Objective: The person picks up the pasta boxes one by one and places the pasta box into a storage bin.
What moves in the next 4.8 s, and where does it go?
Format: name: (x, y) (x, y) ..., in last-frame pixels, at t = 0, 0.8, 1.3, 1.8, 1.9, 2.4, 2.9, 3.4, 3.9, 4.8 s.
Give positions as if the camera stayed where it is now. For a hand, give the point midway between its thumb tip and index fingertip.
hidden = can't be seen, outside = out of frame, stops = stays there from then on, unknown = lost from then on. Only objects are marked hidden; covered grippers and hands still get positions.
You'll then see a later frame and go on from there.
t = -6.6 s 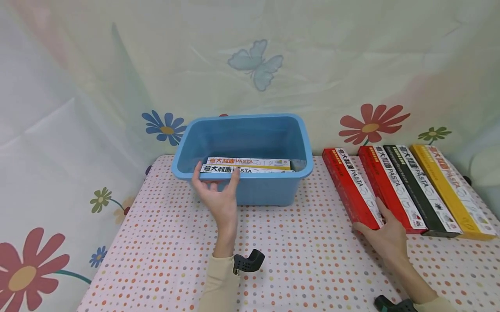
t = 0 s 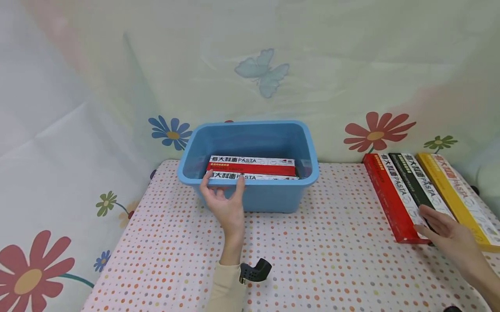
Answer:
red pasta box: (395, 196) (395, 196) (393, 196) (389, 196) (388, 197) (387, 197) (385, 196) (386, 187) (335, 148) (257, 159)
right hand: (431, 211) (430, 209) (425, 211) (416, 217) (416, 217) (412, 216) (414, 217) (418, 206) (376, 170) (291, 157)

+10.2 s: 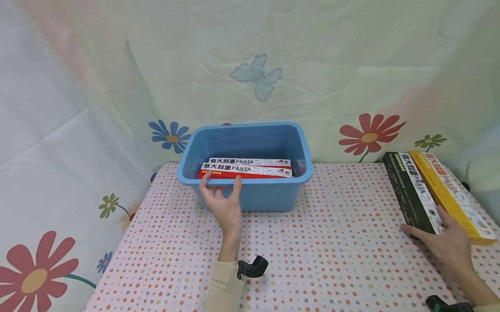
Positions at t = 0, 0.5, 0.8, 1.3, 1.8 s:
black pasta box: (414, 193) (407, 194) (389, 182) (325, 148) (271, 140)
right hand: (439, 217) (440, 217) (423, 202) (368, 164) (308, 142)

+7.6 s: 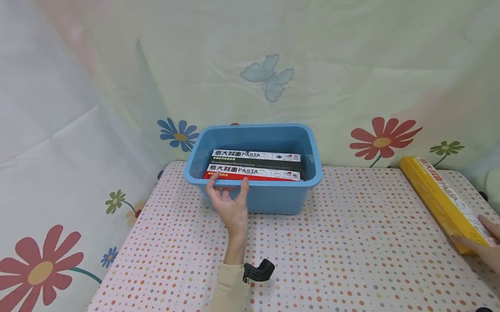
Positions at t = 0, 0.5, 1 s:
yellow pasta box: (445, 204) (380, 169) (292, 148)
right hand: (484, 229) (417, 186) (332, 155)

